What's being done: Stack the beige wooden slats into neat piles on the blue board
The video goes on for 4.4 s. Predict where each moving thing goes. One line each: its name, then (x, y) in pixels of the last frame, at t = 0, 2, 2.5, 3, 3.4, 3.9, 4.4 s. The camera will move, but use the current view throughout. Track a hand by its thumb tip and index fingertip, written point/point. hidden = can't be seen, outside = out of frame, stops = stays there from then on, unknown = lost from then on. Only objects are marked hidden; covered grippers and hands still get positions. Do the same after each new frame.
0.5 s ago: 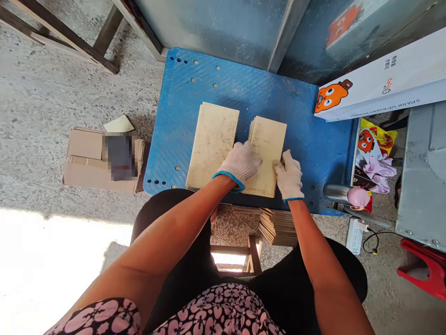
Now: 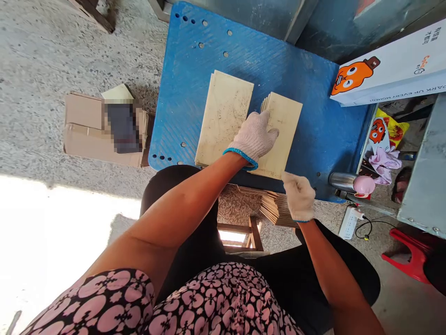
beige wooden slat: hidden (267, 198) (305, 157) (281, 142) (279, 140) stops
left hand: (273, 132)/(272, 125) (277, 164)/(277, 161) (302, 154)/(292, 161) (280, 134)/(277, 138) (278, 137)/(267, 128) (273, 121)/(271, 118) (272, 139)/(264, 133)

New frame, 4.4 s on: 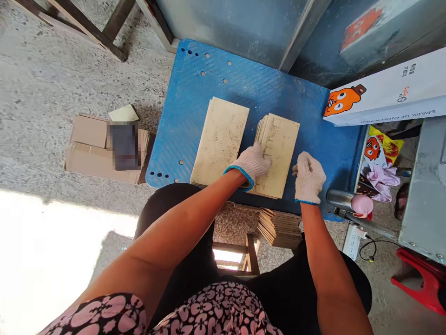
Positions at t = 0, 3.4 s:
left hand: (268, 159)/(261, 153) (270, 175)/(259, 161)
right hand: (302, 156)/(298, 154) (279, 150)/(284, 149)

